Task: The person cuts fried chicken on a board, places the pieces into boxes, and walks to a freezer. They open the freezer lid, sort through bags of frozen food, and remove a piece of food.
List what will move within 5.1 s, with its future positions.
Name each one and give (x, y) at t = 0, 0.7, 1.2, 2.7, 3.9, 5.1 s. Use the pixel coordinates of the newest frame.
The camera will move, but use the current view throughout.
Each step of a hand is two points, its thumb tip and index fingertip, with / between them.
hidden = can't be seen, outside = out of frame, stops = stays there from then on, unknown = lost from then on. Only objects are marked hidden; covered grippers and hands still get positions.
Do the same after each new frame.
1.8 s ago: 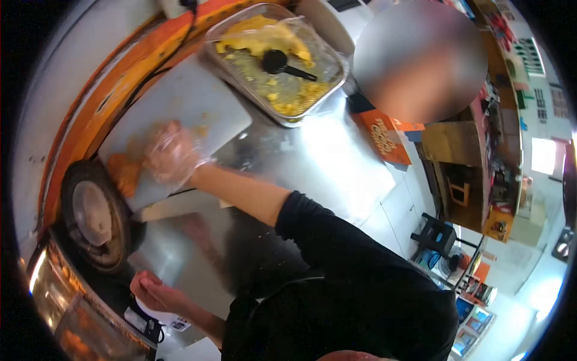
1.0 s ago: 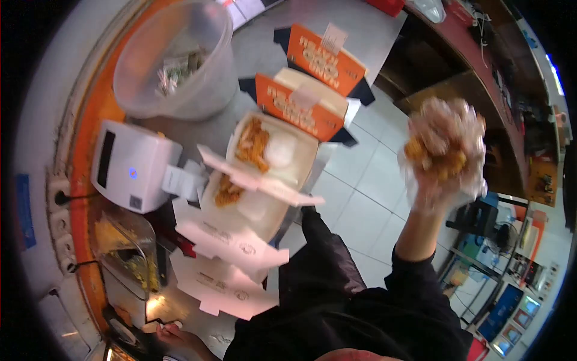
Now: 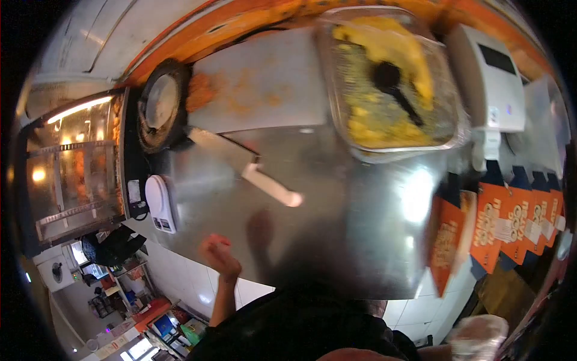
fried chicken fillet: (200, 92) (226, 90) (239, 83) (239, 83) (232, 73) hidden
large white-handled knife: (242, 163) (242, 163) (234, 159) (220, 109) (290, 108) (290, 108)
left hand: (221, 244)/(214, 233) (158, 225)/(154, 219) (136, 156)/(130, 143) (227, 41)/(229, 39) (96, 135)/(98, 121) (466, 183)/(462, 158)
right hand: (478, 304)/(482, 299) (221, 92)/(223, 83) (255, 198)/(272, 190) (211, 128)/(230, 145) (182, 93)/(212, 60) unknown

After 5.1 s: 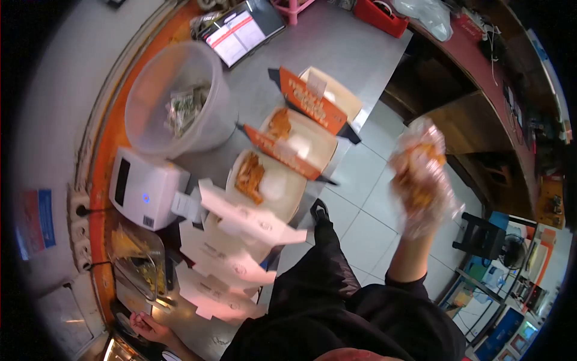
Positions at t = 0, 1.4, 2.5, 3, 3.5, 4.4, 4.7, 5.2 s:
fried chicken fillet: (420, 173) hidden (322, 91) (322, 91) hidden hidden hidden hidden
left hand: (139, 313)/(132, 311) outside (209, 310)/(162, 275) outside outside unknown
right hand: (435, 171)/(421, 131) outside/(176, 359) (367, 297)/(368, 295) (447, 221)/(442, 221) (453, 162)/(452, 165) unknown

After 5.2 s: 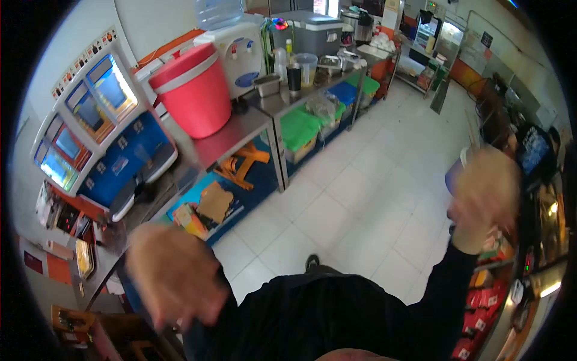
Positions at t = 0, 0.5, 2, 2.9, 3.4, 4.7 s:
clear plastic measuring jug: (306, 69) (305, 58) (424, 57) (441, 91) (436, 105) (435, 108)
left hand: (152, 315)/(171, 311) (296, 75)/(283, 57) (381, 32)/(376, 27) (413, 81)/(410, 85) (429, 80)/(425, 80) (433, 81)/(427, 81)
right hand: (486, 198)/(469, 196) (306, 61)/(309, 73) (427, 68)/(427, 70) (442, 95)/(441, 98) (437, 107)/(436, 109) (437, 108)/(436, 111)

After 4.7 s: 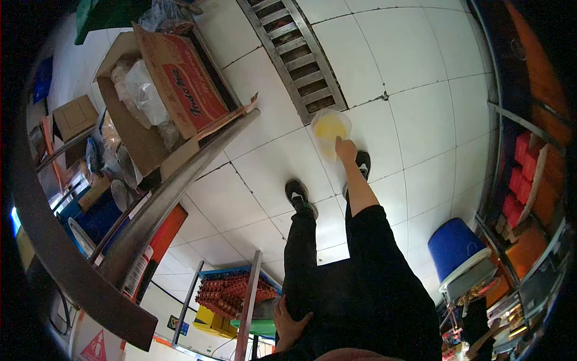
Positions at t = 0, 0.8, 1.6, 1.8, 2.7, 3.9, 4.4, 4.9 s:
clear plastic measuring jug: (330, 131) (327, 127) (325, 127) (325, 127) (234, 325) (149, 317) (178, 335) (169, 336)
left hand: (312, 312)/(283, 296) (316, 309)/(288, 294) (324, 307)/(298, 296) (328, 307)/(301, 297) (280, 356)/(273, 358) (175, 343)/(176, 345) (183, 338)/(186, 339) (185, 344)/(186, 344)
right hand: (336, 133)/(342, 143) (328, 124)/(334, 134) (319, 114)/(328, 122) (318, 105)/(323, 111) (215, 317)/(225, 318) (144, 319)/(143, 315) (175, 337)/(173, 333) (169, 338)/(166, 335)

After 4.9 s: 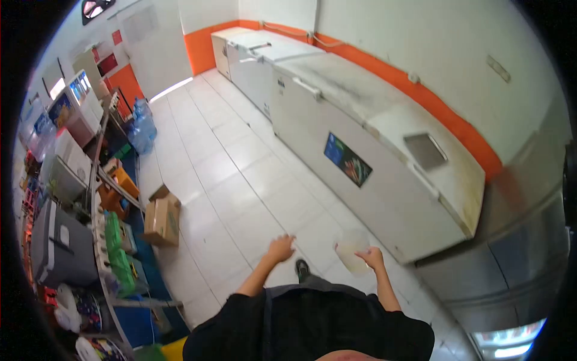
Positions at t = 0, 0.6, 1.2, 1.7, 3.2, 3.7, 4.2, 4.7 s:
clear plastic measuring jug: (353, 252) (307, 53) (313, 58) stops
hammer with orange and black handle: (260, 46) (260, 46) (260, 46) (261, 46) (249, 39) stops
white chest freezer lid: (281, 49) (281, 49) (281, 49) (278, 50) hidden (304, 28) stops
translucent plastic bag of orange packets: hidden hidden hidden hidden (300, 55) (303, 70) (298, 47) (298, 47)
orange frozen food packet: hidden hidden hidden hidden (303, 54) (308, 71) (298, 46) (285, 46)
left hand: (294, 249)/(293, 236) (231, 133)/(224, 136) (262, 53)/(260, 50) (257, 45)/(257, 46) unknown
right hand: (356, 248)/(365, 254) (305, 55)/(308, 62) (310, 55)/(316, 57) (251, 60)/(256, 59) unknown

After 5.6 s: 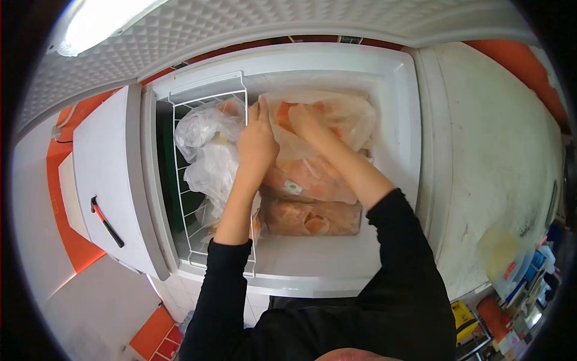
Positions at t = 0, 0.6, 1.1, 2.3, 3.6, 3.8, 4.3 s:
translucent plastic bag of orange packets: (320, 122) (304, 132) (322, 133) (323, 142) (308, 151) stops
left hand: (266, 135)/(262, 107) (255, 168)/(246, 118) (288, 153)/(278, 103) (288, 156)/(275, 113) (258, 179)/(246, 132) (263, 187)/(250, 139) (264, 185)/(250, 136)
right hand: (296, 118)/(300, 114) (308, 137)/(305, 121) (338, 133)/(339, 122) (337, 139)/(340, 124) (290, 152)/(294, 143) (267, 134)/(265, 128) (282, 138)/(285, 132)

